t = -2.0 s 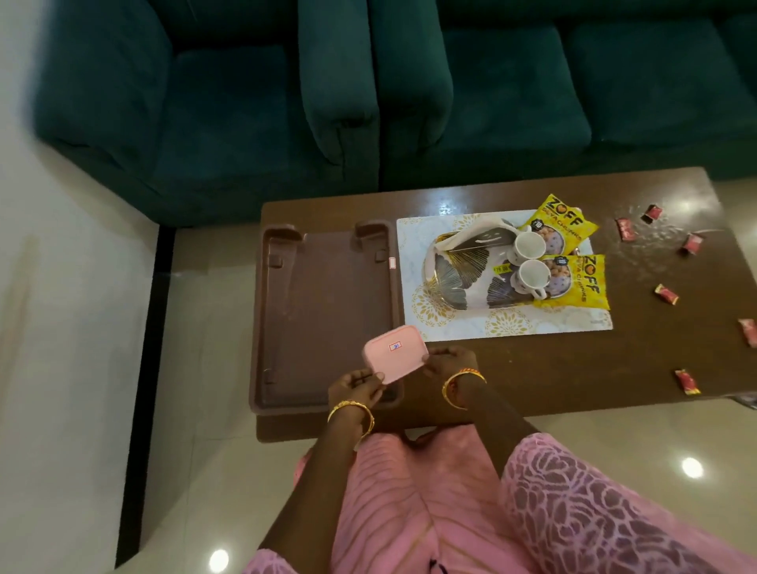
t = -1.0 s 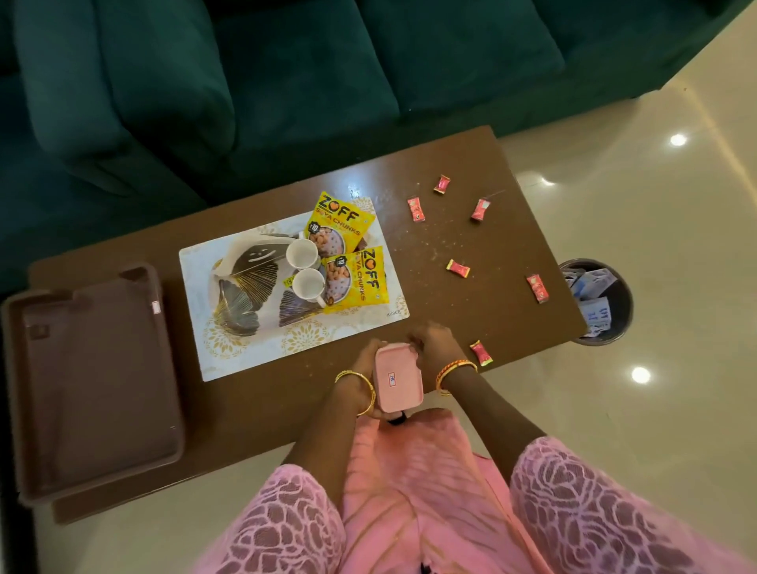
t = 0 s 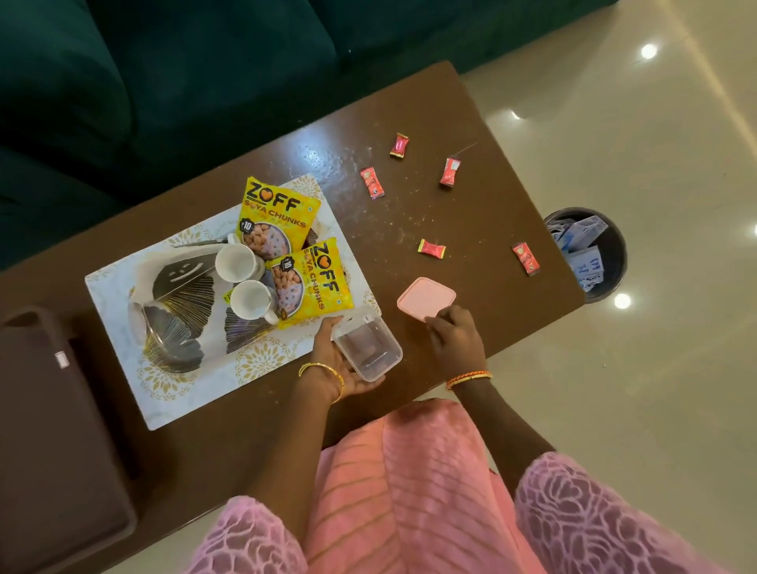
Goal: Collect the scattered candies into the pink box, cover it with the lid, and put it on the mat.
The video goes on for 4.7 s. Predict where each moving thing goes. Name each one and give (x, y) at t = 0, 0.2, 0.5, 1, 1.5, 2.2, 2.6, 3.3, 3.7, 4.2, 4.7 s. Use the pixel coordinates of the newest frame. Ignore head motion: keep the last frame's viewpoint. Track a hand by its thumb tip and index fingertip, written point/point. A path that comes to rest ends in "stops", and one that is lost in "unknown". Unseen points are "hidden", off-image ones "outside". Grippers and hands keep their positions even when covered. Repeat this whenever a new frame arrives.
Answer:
small clear plastic box: (368, 348) (371, 341) (376, 339) (385, 340) (388, 347) (392, 329) (396, 326) (426, 309) (463, 290) (472, 280) (457, 278)
pink lid: (426, 299) (409, 298) stops
red candy with gold ends: (470, 344) (470, 344) (470, 344) (464, 344) (391, 343) (386, 332) (389, 328) (418, 313) (454, 294) (464, 285) hidden
red candy with gold ends: (432, 249) (432, 249) (432, 249) (432, 249) (432, 249) (427, 246) (435, 259) (427, 303) (463, 284) (472, 275) hidden
red and white candy: (525, 258) (525, 258) (525, 258) (525, 258) (525, 258) (525, 258) (525, 258) (525, 258) (524, 255) (497, 261) (459, 265)
left hand: (345, 314)/(369, 336) (350, 312)/(375, 334) (356, 310)/(379, 333) (366, 310)/(387, 332) (372, 312)/(396, 339) (374, 295)/(396, 324) (377, 292)/(400, 321) (408, 276)/(428, 304) (445, 261)/(461, 287) (451, 254)/(477, 278) (431, 251)/(452, 273)
right hand: (438, 329)/(432, 321) (415, 344)/(412, 334) (424, 343)/(420, 328) (463, 344)/(468, 335) (397, 343)/(397, 337) (430, 256)/(431, 244) (433, 260)/(435, 261) (473, 287)/(469, 282) (526, 261)/(532, 258) (504, 267)/(500, 265) (481, 221)/(480, 226)

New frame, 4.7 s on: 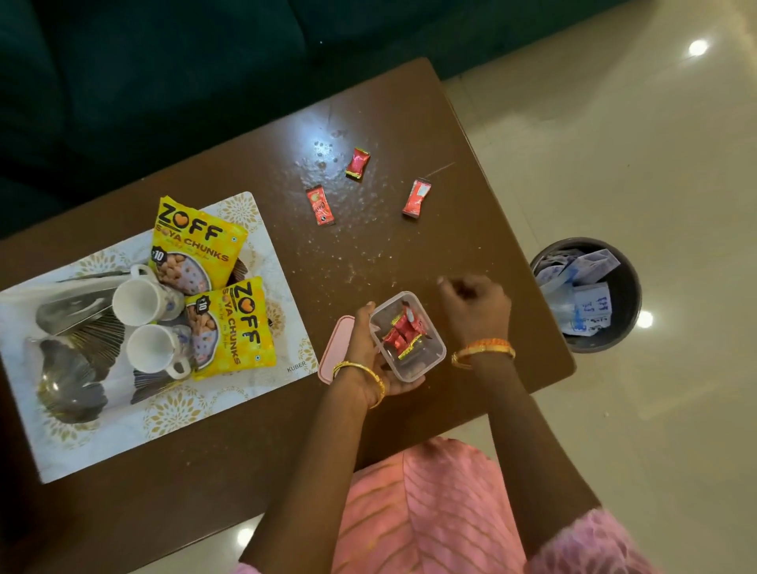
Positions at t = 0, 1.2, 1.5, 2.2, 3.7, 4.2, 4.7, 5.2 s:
small clear plastic box: (407, 337) (340, 296) (330, 291) (321, 293) (333, 286) (335, 288) (326, 296) (324, 375)
red and white candy: (416, 198) (347, 282) (325, 288) hidden hidden hidden hidden hidden
red and white candy: (321, 205) (321, 205) (321, 205) (320, 202) (320, 281) (321, 282) hidden hidden
red candy with gold ends: (357, 163) (357, 163) (357, 163) (357, 163) (358, 173) (352, 220) (333, 302) hidden
left hand: (375, 303)/(405, 328) (302, 270)/(352, 288) (289, 269)/(343, 285) (281, 274)/(329, 285) (292, 268)/(343, 278) (295, 271)/(343, 280) (283, 281)/(334, 286) (281, 356)/(336, 365)
right hand: (439, 270)/(439, 274) (356, 278)/(359, 280) (335, 273)/(339, 270) (316, 209)/(328, 204) (343, 183)/(354, 162) (356, 226)/(352, 224) (358, 266)/(353, 271) (353, 372)/(371, 320)

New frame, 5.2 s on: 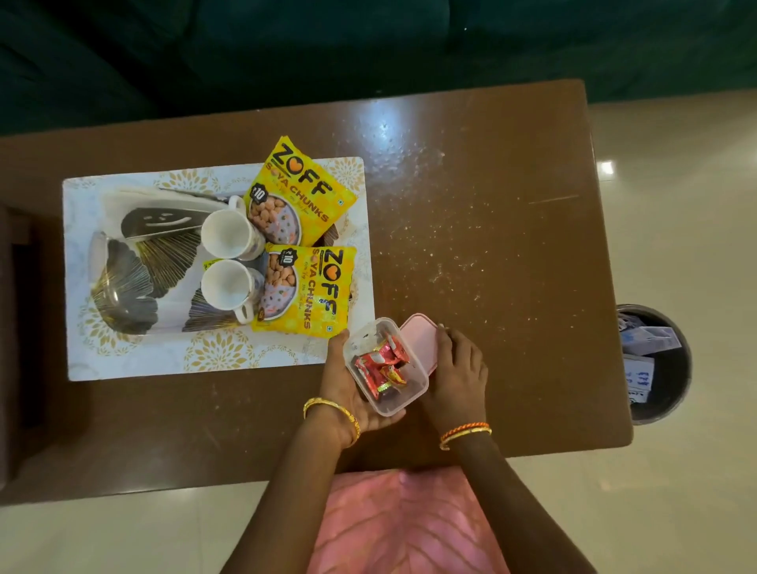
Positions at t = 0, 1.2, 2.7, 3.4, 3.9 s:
small clear plastic box: (386, 367) (365, 475) (179, 434) (157, 303) (161, 291)
pink lid: (420, 340) (363, 478) (160, 440) (138, 296) (142, 283)
left hand: (350, 334)/(397, 360) (333, 436)/(372, 455) (147, 432)/(152, 422) (129, 296)/(128, 294) (133, 286)/(128, 289)
right hand: (410, 372)/(442, 326) (398, 507)/(390, 505) (188, 442)/(213, 413) (193, 327)/(188, 291) (204, 337)/(189, 280)

